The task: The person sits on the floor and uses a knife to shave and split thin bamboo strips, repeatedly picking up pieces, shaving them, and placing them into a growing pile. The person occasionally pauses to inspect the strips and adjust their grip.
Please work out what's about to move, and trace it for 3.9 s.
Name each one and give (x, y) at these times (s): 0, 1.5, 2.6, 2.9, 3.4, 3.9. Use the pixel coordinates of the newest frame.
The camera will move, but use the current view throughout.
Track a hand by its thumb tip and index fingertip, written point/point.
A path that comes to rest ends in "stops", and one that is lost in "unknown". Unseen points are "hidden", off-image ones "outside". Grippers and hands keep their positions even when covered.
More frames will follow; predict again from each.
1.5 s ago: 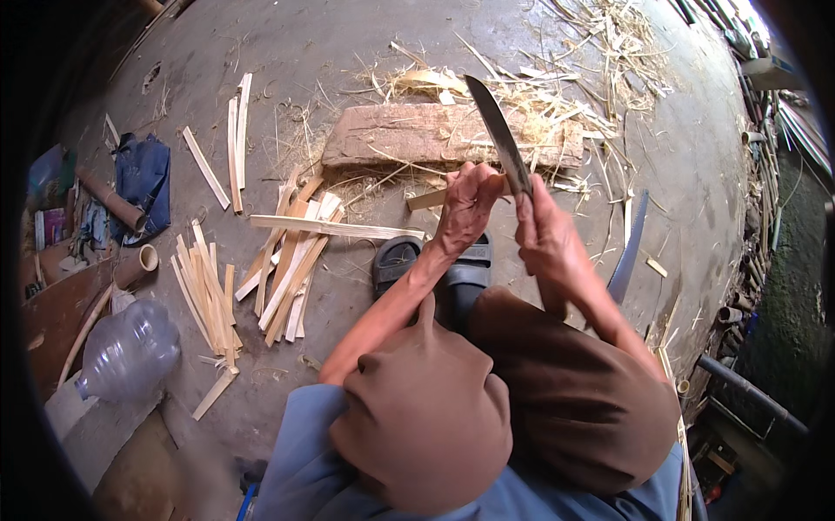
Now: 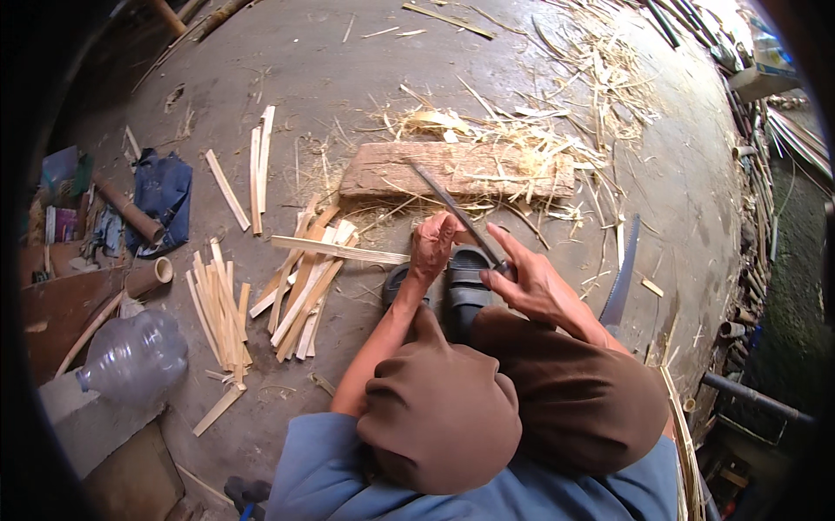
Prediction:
large knife with wooden handle: (463, 221) (451, 164) (477, 195) (486, 193) (463, 219) (460, 198)
pale bamboo strip: (459, 234) (438, 168) (458, 202) (426, 182) (445, 133) (453, 129)
left hand: (444, 216)/(457, 233) (459, 139)/(450, 116) (489, 195)/(487, 190) (443, 163)/(444, 169) (445, 96)/(426, 105) (458, 113)/(439, 108)
right hand: (494, 276)/(490, 235) (455, 178)/(466, 187) (483, 201)/(482, 195) (536, 212)/(541, 211) (476, 260)/(479, 258) (474, 238)/(476, 238)

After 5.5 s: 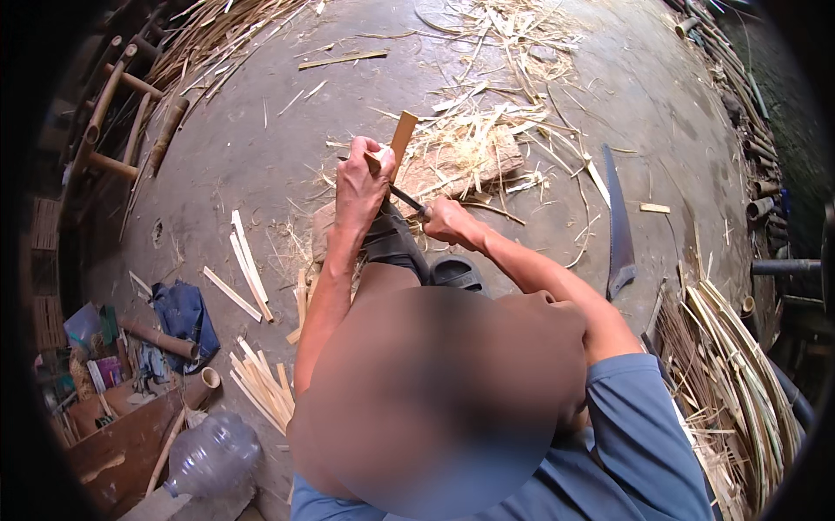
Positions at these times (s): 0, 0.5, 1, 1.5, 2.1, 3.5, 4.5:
large knife with wooden handle: (407, 199) (409, 209) (394, 204) (372, 195) (370, 222) (396, 255) (415, 240)
pale bamboo strip: (374, 167) (380, 156) (353, 156) (307, 182) (304, 271) (320, 261) (332, 253)
thin tan split bamboo strip: (401, 141) (414, 138) (383, 132) (331, 146) (333, 226) (302, 226) (302, 226)
left hand: (389, 153)/(376, 152) (393, 153)/(376, 144) (390, 146)/(356, 129) (339, 294)/(296, 251) (335, 260)/(266, 247) (280, 276)/(299, 272) (307, 260)/(322, 252)
right hand: (430, 225)/(437, 226) (428, 230)/(434, 235) (412, 222)/(415, 214) (391, 219)/(399, 218) (395, 246)/(406, 239) (426, 280)/(435, 273) (440, 258)/(451, 258)

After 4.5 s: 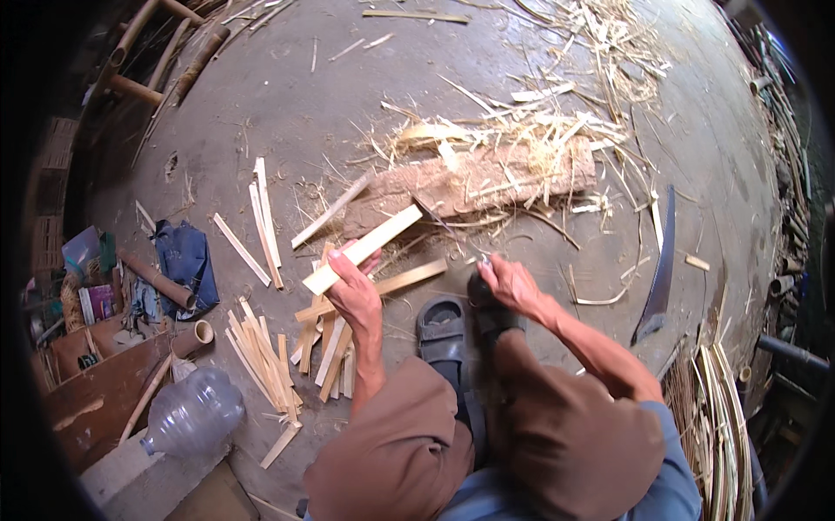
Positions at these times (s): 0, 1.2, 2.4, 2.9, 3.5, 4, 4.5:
large knife with wooden handle: (450, 234) (470, 227) (496, 227) (496, 227) (490, 213) (487, 227) (484, 208)
pale bamboo strip: (364, 247) (253, 363) (253, 363) (253, 363) (253, 363) (253, 363) hidden
thin tan split bamboo strip: (331, 211) (316, 208) (450, 248) (347, 243) (256, 349) stops
yellowish flat bamboo strip: (265, 236) (265, 236) (265, 236) (265, 236) (265, 236) (265, 236) (309, 215)
left hand: (332, 248)/(349, 238) (299, 230)/(299, 230) (441, 275)/(451, 285) (357, 269)/(369, 268) (294, 322)/(277, 321) (288, 277)/(277, 275) (270, 289)/(273, 275)
right hand: (480, 266)/(490, 267) (493, 261)/(506, 259) (469, 158)/(447, 176) (426, 314)/(435, 331) (520, 247)/(522, 223) (521, 264)/(524, 255) (494, 259)/(498, 241)

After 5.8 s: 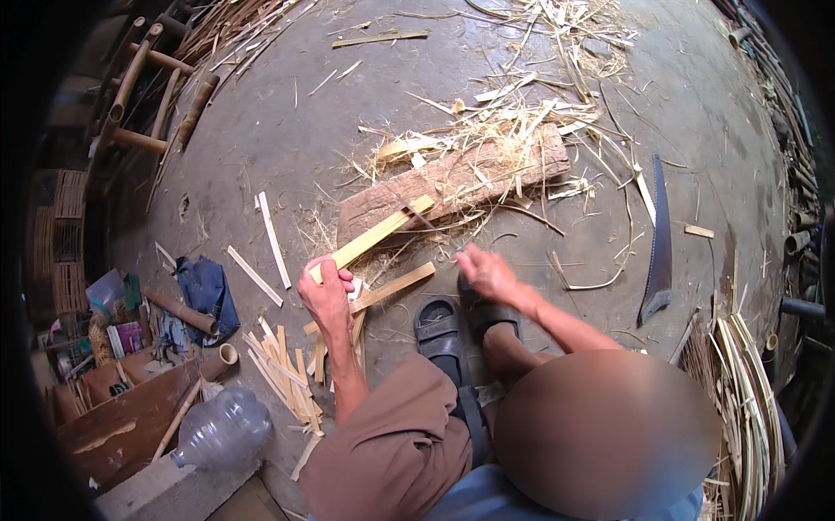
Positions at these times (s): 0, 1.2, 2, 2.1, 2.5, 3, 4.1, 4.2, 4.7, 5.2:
large knife with wooden handle: (434, 232) (459, 231) (455, 235) (411, 245) (424, 246) (439, 231) (434, 231) (432, 237) (430, 242) (458, 224)
yellowish flat bamboo strip: (372, 237) (350, 224) (362, 226) (361, 231) (353, 244) (355, 239) (367, 249) (367, 248) (374, 234) (365, 220)
left hand: (330, 257)/(335, 255) (305, 221)/(316, 219) (309, 232)/(314, 233) (308, 239)/(312, 238) (294, 256)/(299, 255) (306, 252)/(311, 248) (307, 276)/(340, 262) (318, 267)/(341, 260) (330, 243)/(352, 239) (298, 235)/(316, 230)
right hand: (457, 257)/(469, 258) (478, 258)/(482, 258) (479, 263)/(488, 261) (441, 278)/(453, 275) (452, 272)/(464, 264) (459, 261)/(471, 261) (457, 262)/(469, 257) (450, 273)/(462, 264) (452, 271)/(463, 266) (479, 254)/(488, 258)

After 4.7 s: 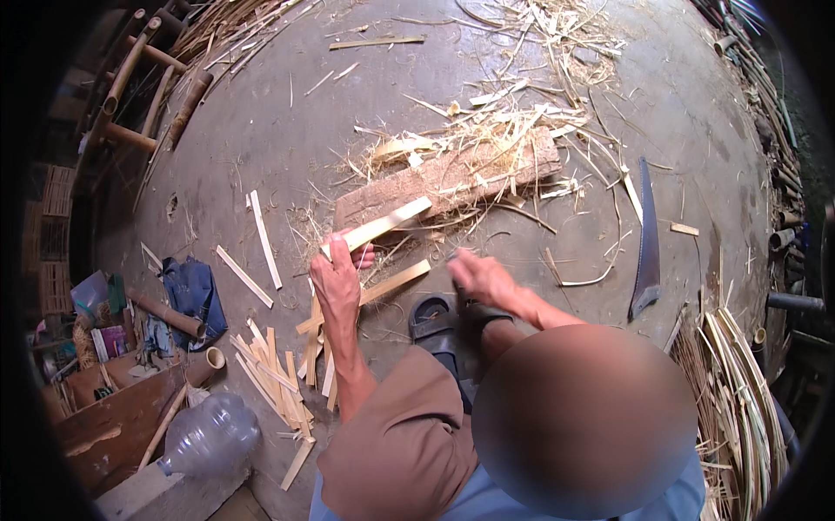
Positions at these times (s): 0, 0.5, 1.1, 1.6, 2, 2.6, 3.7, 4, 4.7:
large knife with wooden handle: (428, 241) (454, 224) (421, 244) (438, 242) (415, 253) (464, 249) (400, 264) (378, 268) (406, 253)
yellowish flat bamboo strip: (377, 227) (369, 212) (375, 233) (379, 243) (375, 245) (363, 216) (370, 241) (375, 237) (374, 249)
left hand: (333, 234)/(354, 232) (302, 224)/(319, 220) (332, 249)/(352, 251) (333, 269)/(347, 265) (335, 271)/(348, 267) (380, 222)/(384, 208) (316, 264)/(337, 265) (325, 259)/(335, 267) (325, 270)/(351, 273)
right hand: (451, 267)/(462, 263) (477, 252)/(484, 257) (451, 275)/(459, 271) (459, 272)/(468, 278) (460, 280)/(470, 276) (486, 265)/(492, 271) (437, 290)/(450, 289) (425, 298)/(436, 290) (442, 281)/(453, 275)

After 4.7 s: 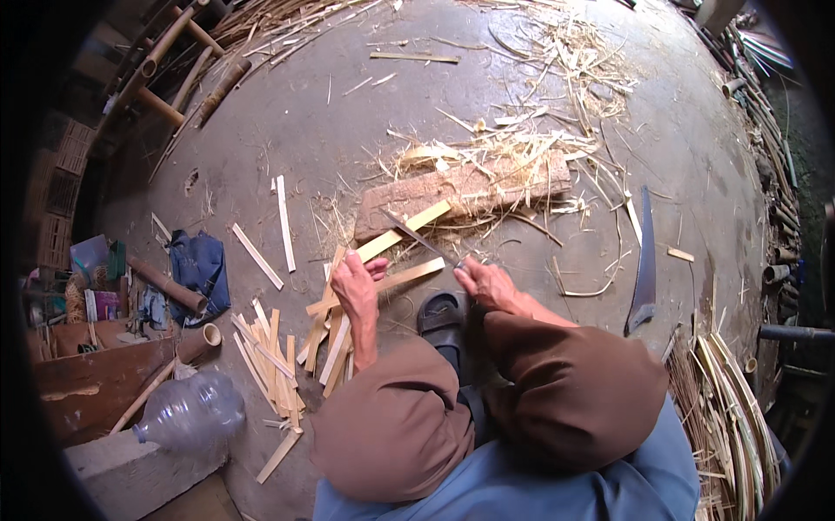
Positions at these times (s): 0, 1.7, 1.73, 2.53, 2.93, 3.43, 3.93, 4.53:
large knife with wooden handle: (425, 242) (487, 218) (487, 218) (487, 218) (487, 218) (480, 220) (476, 222) (484, 154)
yellowish flat bamboo strip: (395, 234) (395, 211) (395, 211) (394, 208) (398, 208) (387, 213) (389, 199) (413, 157)
left hand: (346, 248)/(369, 256) (345, 207)/(358, 220) (346, 207)/(359, 220) (343, 205)/(358, 218) (343, 205)/(356, 217) (348, 207)/(353, 217) (352, 192)/(350, 180) (398, 153)/(427, 162)
right hand: (455, 273)/(464, 271) (429, 230)/(440, 222) (428, 228)/(438, 220) (433, 208)/(430, 220) (415, 258)/(411, 268) (431, 202)/(424, 194) (491, 234)/(499, 210) (514, 215)/(508, 183)

